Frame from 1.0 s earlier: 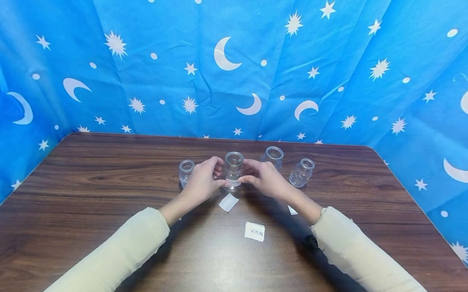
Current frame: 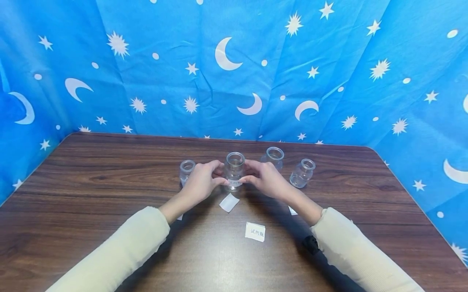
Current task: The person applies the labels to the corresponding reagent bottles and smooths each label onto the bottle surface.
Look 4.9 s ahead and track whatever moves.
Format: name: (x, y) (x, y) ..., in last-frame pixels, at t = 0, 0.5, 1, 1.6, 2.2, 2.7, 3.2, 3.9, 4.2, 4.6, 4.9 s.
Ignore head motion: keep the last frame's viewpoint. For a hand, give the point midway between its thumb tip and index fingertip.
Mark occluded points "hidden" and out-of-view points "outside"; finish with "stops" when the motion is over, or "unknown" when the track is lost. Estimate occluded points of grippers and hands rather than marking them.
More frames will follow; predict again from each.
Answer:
white handwritten label: (255, 232) (255, 232) (255, 232) (255, 230) (255, 231) (256, 230) (260, 212) (264, 201) (258, 197) (261, 199) (263, 203)
left hand: (231, 175) (228, 168) (234, 195) (254, 224) (253, 229) (254, 225) (257, 209) (257, 197) (252, 194) (259, 198) (263, 200)
right hand: (242, 173) (242, 166) (255, 192) (264, 230) (263, 229) (266, 229) (269, 215) (273, 201) (278, 197) (269, 202) (268, 203)

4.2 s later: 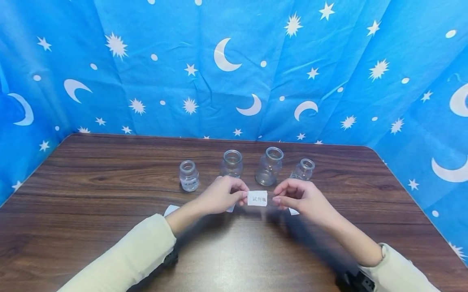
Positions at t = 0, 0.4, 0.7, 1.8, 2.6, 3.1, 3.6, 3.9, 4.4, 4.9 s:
white handwritten label: (257, 198) (260, 201) (262, 205) (284, 205) (277, 199) (272, 191) (269, 189) (272, 187) (266, 187) (271, 185)
white label backing paper: hidden hidden (260, 205) (254, 214) stops
left hand: (251, 195) (258, 200) (262, 202) (248, 210) (261, 192) (272, 190) (272, 187) (273, 188) (267, 186) (269, 183)
right hand: (277, 199) (268, 204) (267, 205) (289, 206) (284, 200) (277, 189) (277, 187) (277, 188) (276, 188) (280, 188)

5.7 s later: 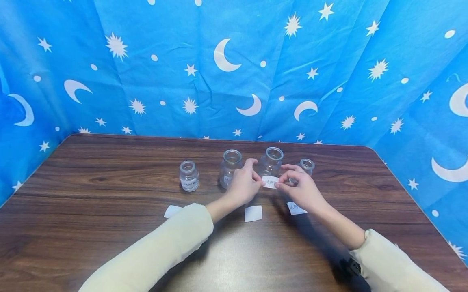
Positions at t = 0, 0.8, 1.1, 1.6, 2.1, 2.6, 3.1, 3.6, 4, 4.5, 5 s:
large glass bottle: (270, 166) (270, 166) (271, 168) (270, 169) (271, 170) (271, 170) (271, 171) (271, 172) stops
right hand: (281, 185) (281, 183) (281, 182) (282, 181) (282, 174) stops

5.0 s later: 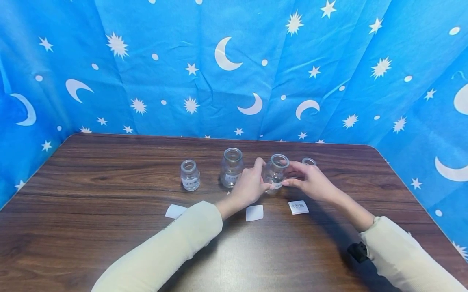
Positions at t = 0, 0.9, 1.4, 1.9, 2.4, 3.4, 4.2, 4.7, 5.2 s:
white handwritten label: (298, 207) (298, 207) (298, 207) (298, 207) (299, 207) (298, 210) (300, 211) (303, 213) (307, 205)
left hand: (272, 175) (272, 178) (271, 172) (276, 197) (297, 204) (295, 211) (296, 211) (298, 211) (305, 200)
right hand: (284, 175) (283, 176) (283, 174) (301, 194) (305, 206) (305, 209) (307, 211) (310, 210) (316, 202)

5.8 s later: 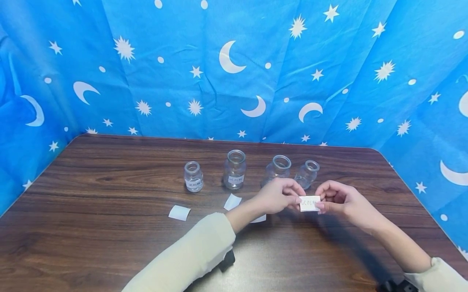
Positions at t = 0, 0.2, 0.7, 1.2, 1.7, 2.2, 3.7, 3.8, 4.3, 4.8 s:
white handwritten label: (310, 204) (309, 203) (307, 203) (302, 204) (305, 205) (306, 207) (318, 203) (318, 200) (311, 194) (315, 193)
left hand: (305, 199) (305, 197) (302, 195) (305, 198) (307, 199) (307, 200) (306, 195) (309, 195) (313, 196) (311, 191)
right hand: (320, 201) (319, 201) (321, 198) (310, 206) (309, 207) (311, 206) (324, 201) (324, 198) (318, 193) (322, 192)

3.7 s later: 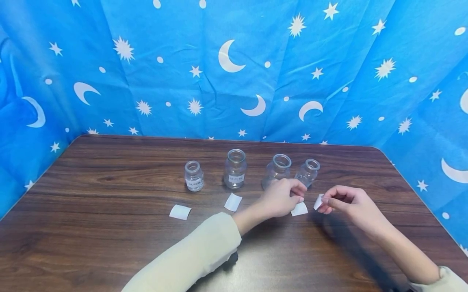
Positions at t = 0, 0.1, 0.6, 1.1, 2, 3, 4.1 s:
small glass bottle: (307, 174) (307, 174) (307, 174) (307, 174) (307, 174) (312, 172) (318, 180)
white handwritten label: (319, 202) (318, 199) (311, 193) (316, 192) (319, 189) (320, 188) (321, 192)
left hand: (307, 194) (310, 194) (314, 195) (312, 190) (314, 187) (316, 189) (316, 193)
right hand: (325, 200) (325, 197) (318, 192) (322, 191) (326, 189) (324, 187) (328, 190)

